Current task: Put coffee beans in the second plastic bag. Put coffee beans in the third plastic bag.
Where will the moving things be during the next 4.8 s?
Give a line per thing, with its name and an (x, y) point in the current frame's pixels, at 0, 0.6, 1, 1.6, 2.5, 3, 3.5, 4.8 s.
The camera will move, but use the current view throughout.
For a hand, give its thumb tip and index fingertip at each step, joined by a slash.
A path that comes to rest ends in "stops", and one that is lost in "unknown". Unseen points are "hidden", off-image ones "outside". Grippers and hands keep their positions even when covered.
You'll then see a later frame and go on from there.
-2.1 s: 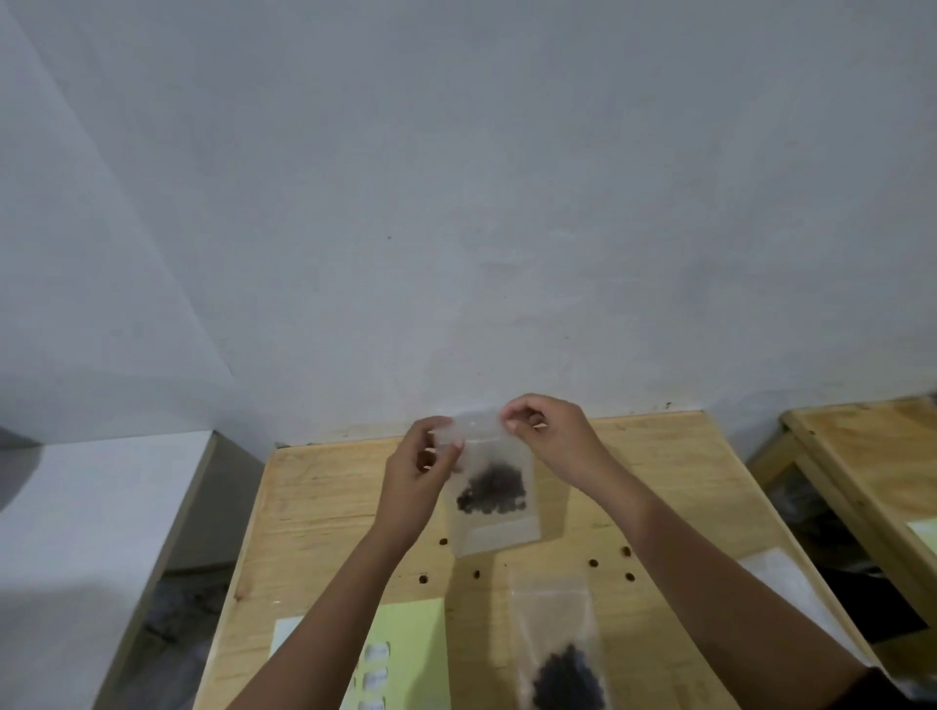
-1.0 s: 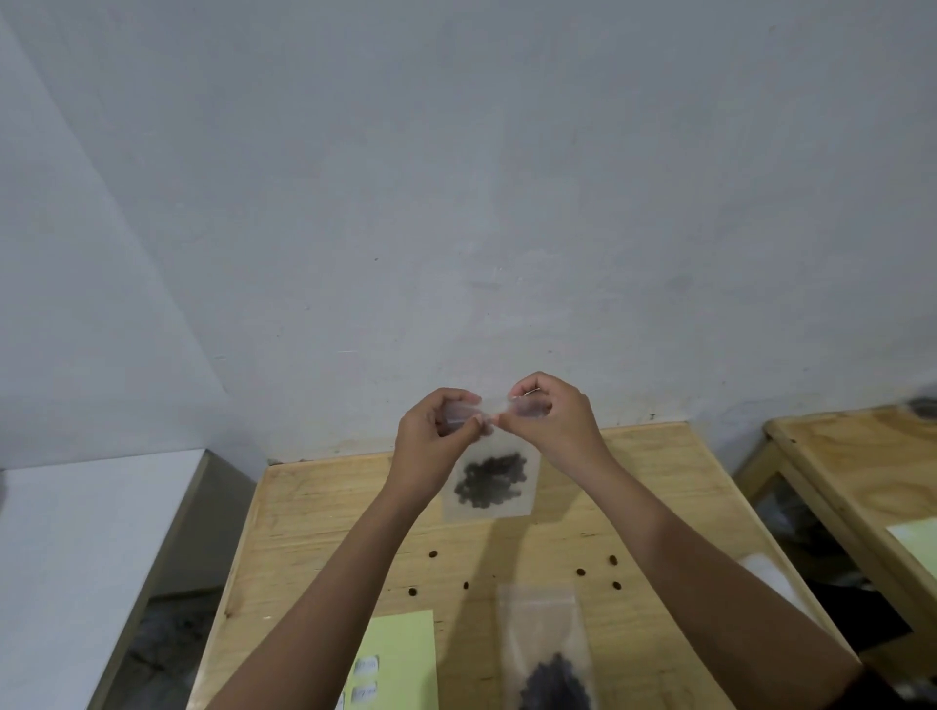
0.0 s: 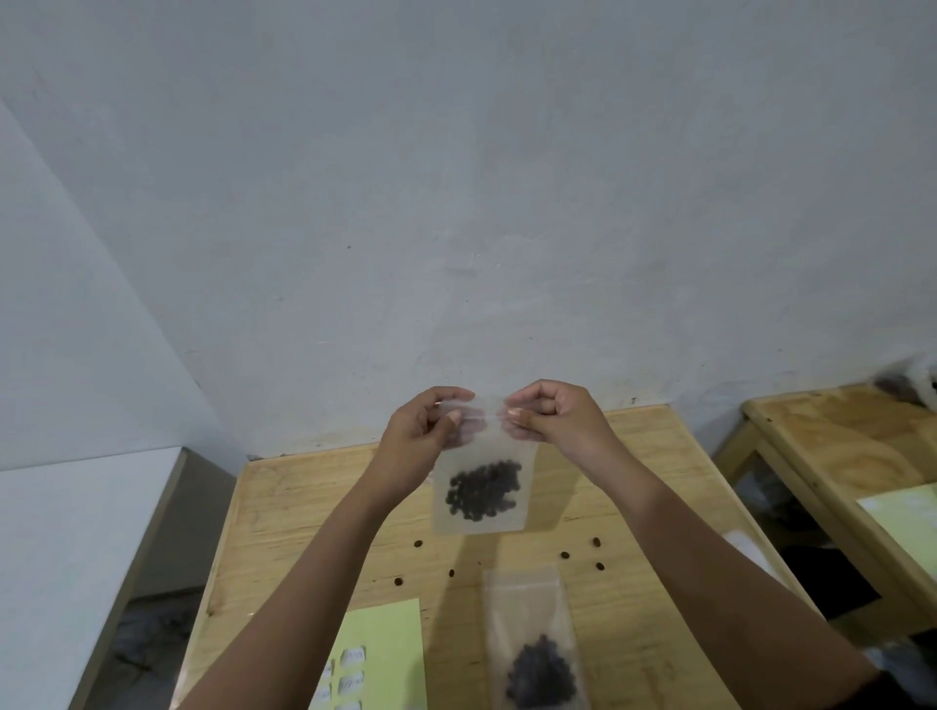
translucent plastic zip bag: (485, 467) (502, 505) (535, 609) (531, 644) (529, 635) stops
translucent plastic zip bag: (751, 556) (751, 556) (751, 556) (751, 556) (751, 556) (801, 576) (807, 564) (551, 446)
left hand: (458, 414)/(473, 400) (482, 483)/(457, 424) (511, 575)/(486, 520) (506, 621)/(483, 569) (671, 560)/(646, 519) (741, 627)/(697, 537) (747, 627)/(699, 532) (498, 423)/(497, 408)
right hand: (510, 415)/(507, 406) (531, 430)/(543, 414) (547, 572)/(558, 526) (548, 613)/(552, 568) (742, 574)/(737, 555) (772, 596)/(772, 582) (778, 571)/(783, 571) (521, 420)/(520, 409)

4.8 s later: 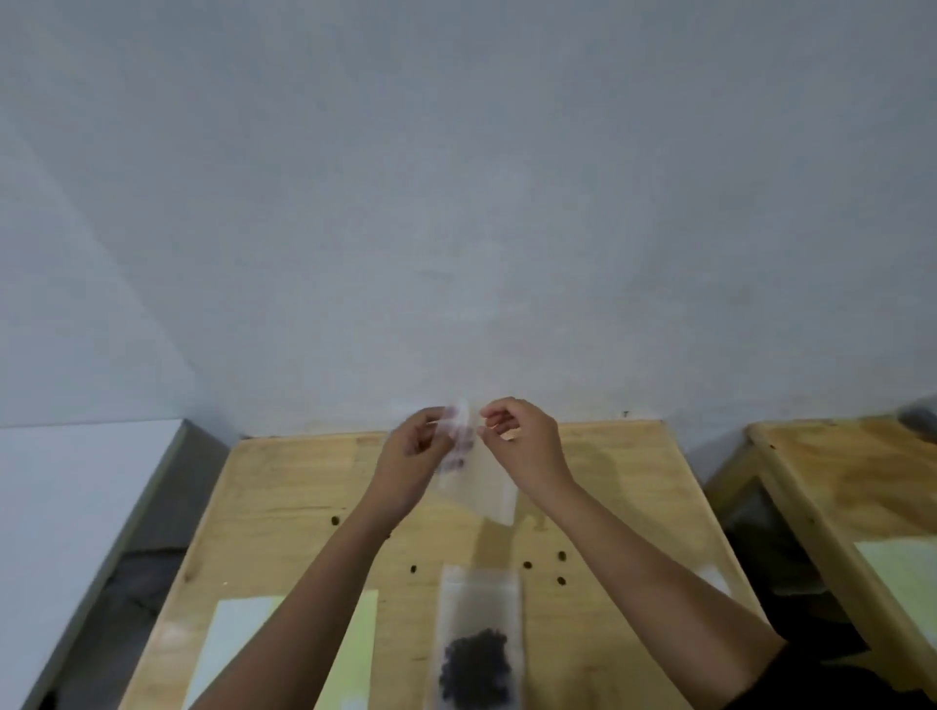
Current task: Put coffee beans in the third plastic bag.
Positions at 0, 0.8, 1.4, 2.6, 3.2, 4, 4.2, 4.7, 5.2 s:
translucent plastic zip bag: (476, 468) (410, 464) (404, 467) (431, 467) (418, 438) (399, 440) (380, 438) (367, 474) (377, 472)
metal spoon: hidden hidden hidden hidden hidden hidden hidden (437, 462) (443, 433)
left hand: (454, 432)/(457, 417) (428, 449)/(430, 410) (425, 460)/(421, 413) (437, 458)/(441, 419) (463, 485)/(427, 378) (445, 480)/(419, 388) (418, 470)/(389, 393) (406, 488)/(382, 437) (416, 480)/(402, 432)
right hand: (481, 430)/(481, 420) (411, 417)/(422, 414) (420, 428)/(409, 433) (456, 434)/(442, 440) (456, 406)/(447, 407) (419, 441)/(409, 427) (425, 420)/(421, 417) (434, 475)/(449, 466) (458, 412)/(449, 418)

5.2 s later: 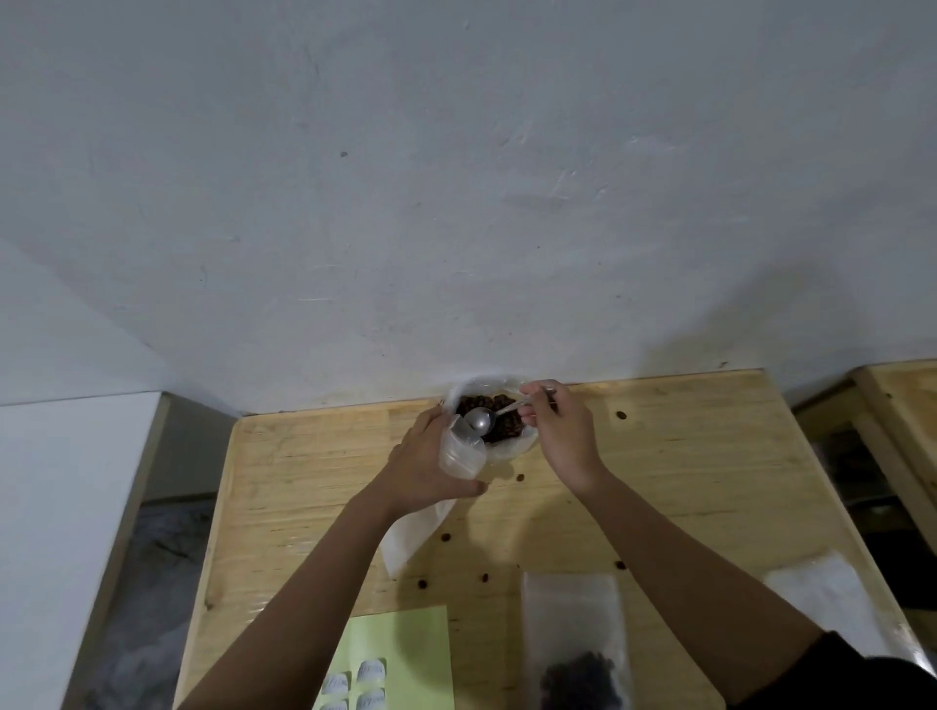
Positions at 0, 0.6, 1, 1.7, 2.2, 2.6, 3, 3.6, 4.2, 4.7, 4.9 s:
translucent plastic zip bag: (442, 483) (464, 475) (464, 471) (471, 474) (468, 471) (468, 470) (470, 473) (467, 472) (459, 475) (395, 484) (386, 485)
metal spoon: (508, 408) (541, 418) (556, 413) (550, 413) (544, 421) (543, 431) (554, 410) (547, 415) (552, 415) (533, 434) (543, 441)
left hand: (493, 489)/(455, 409) (509, 497)/(476, 412) (504, 495)/(458, 403) (510, 500)/(468, 409) (511, 493)/(461, 406) (510, 490)/(459, 408) (511, 494)/(470, 408) (507, 500)/(457, 408) (503, 494)/(449, 402) (449, 480)/(359, 404) (438, 478)/(347, 406)
right hand: (534, 386)/(521, 393) (565, 410)/(553, 409) (596, 402)/(580, 403) (579, 402)/(565, 400) (590, 413)/(573, 412) (584, 405)/(568, 412) (591, 400)/(577, 399) (599, 410)/(588, 407) (603, 406)/(591, 405) (583, 438)/(573, 435) (617, 454)/(608, 456)

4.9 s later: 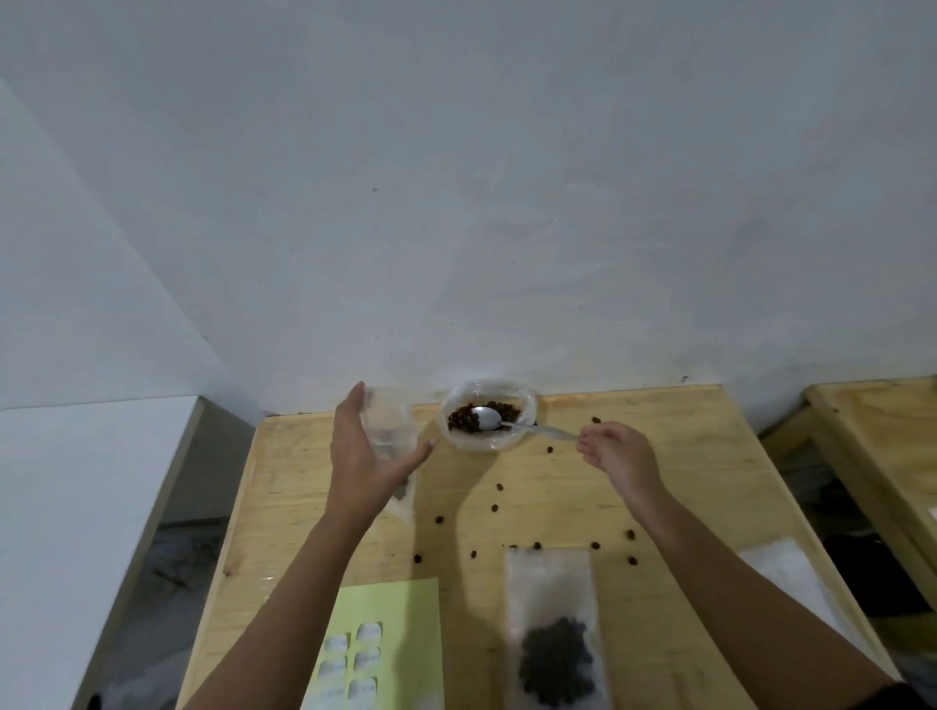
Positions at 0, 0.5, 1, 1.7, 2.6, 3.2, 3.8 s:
translucent plastic zip bag: (391, 447) (473, 462) (519, 509) (529, 569) (542, 549) (543, 552) (545, 538)
left hand: (433, 441)/(363, 384) (523, 485)/(453, 398) (537, 497)/(492, 423) (522, 517)/(523, 501) (511, 495)/(513, 467) (542, 503)/(531, 465) (527, 493)/(535, 460)
right hand: (584, 436)/(577, 438) (492, 451)/(487, 438) (544, 447)/(559, 470) (555, 515)/(571, 499) (583, 494)/(598, 481) (568, 492)/(587, 489) (566, 485)/(580, 475)

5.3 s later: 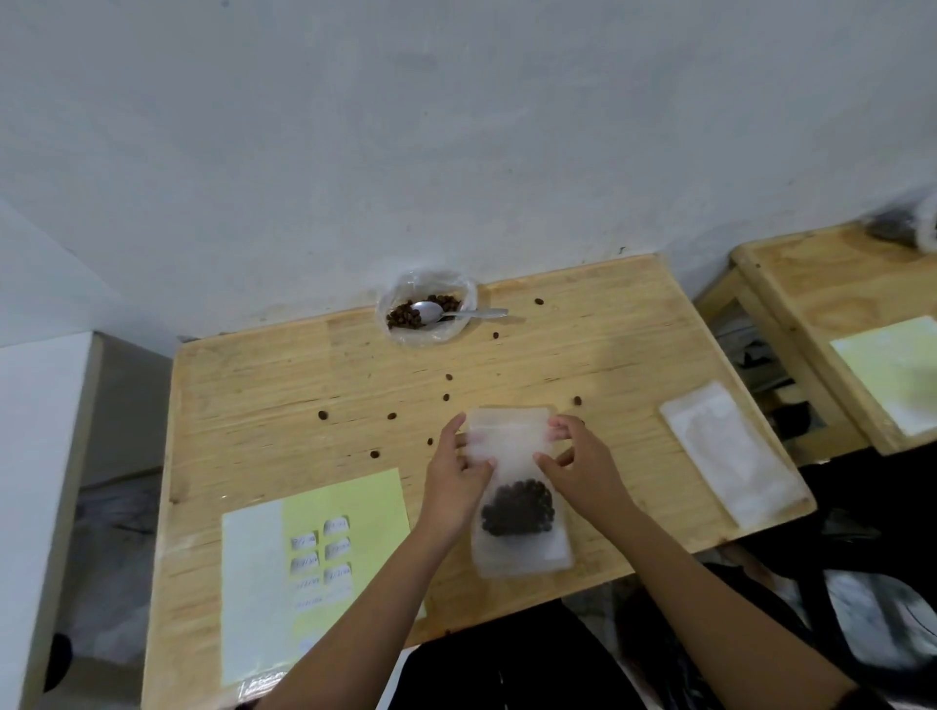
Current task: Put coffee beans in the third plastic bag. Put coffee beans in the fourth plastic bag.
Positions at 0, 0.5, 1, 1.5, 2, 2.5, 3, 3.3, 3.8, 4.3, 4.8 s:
translucent plastic zip bag: (517, 490) (516, 495) (515, 459) stops
translucent plastic zip bag: (732, 454) (732, 454) (732, 454) (728, 453) (732, 451) (742, 429) (685, 245) (535, 100) outside (530, 54) (523, 138)
left hand: (492, 458)/(466, 411) (485, 470)/(459, 426) (645, 403)/(623, 366) (718, 467)/(680, 399) (716, 466)/(682, 393) (717, 427)/(680, 361) (654, 212)/(654, 173) (522, 114)/(526, 40) outside (511, 49)/outside (502, 114)/(521, 83)
right hand: (536, 452)/(548, 416) (529, 469)/(532, 436) (696, 430)/(697, 414) (748, 444)/(750, 427) (754, 436)/(760, 424) (776, 410)/(753, 378) (673, 208)/(679, 192) (522, 82)/(532, 67) outside (526, 5)/(512, 18) (515, 101)/(509, 89)

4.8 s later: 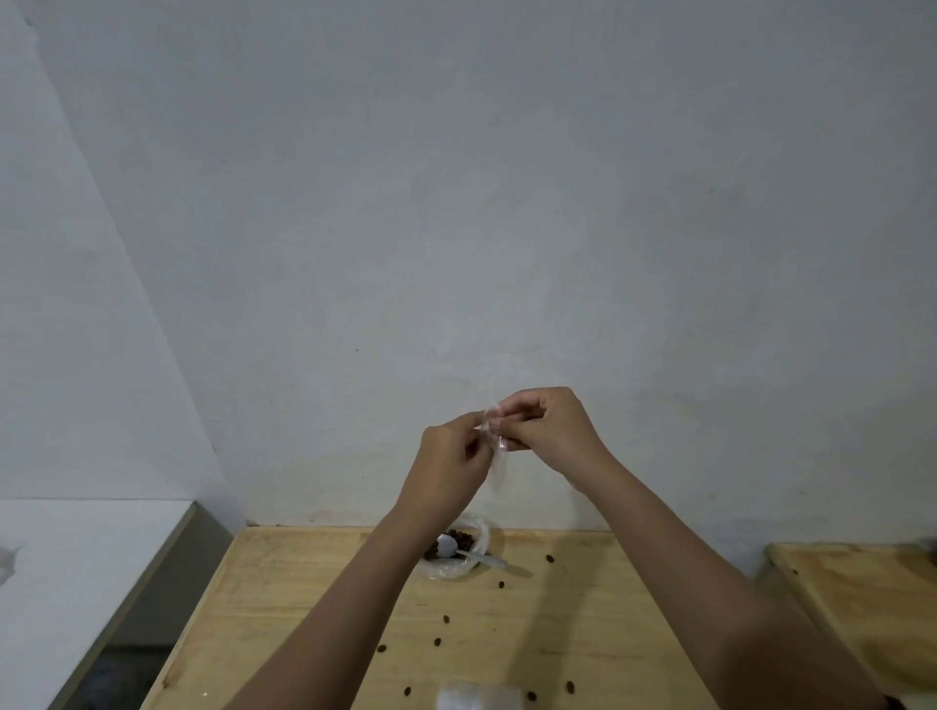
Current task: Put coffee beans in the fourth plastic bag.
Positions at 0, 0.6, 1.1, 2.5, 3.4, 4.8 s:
translucent plastic zip bag: (495, 451) (486, 534) (485, 511) (411, 525) (420, 550) (428, 559)
metal spoon: (471, 555) (471, 555) (471, 555) (471, 555) (473, 529) (478, 542)
left hand: (486, 433)/(502, 416) (447, 494)/(452, 465) (525, 575)/(479, 439) (430, 560)/(415, 487) (440, 584)/(429, 520) (449, 598)/(430, 516)
right hand: (495, 427)/(494, 419) (510, 509)/(490, 502) (506, 484)/(499, 488) (476, 505)/(472, 509) (499, 517)/(489, 521) (505, 533)/(493, 534)

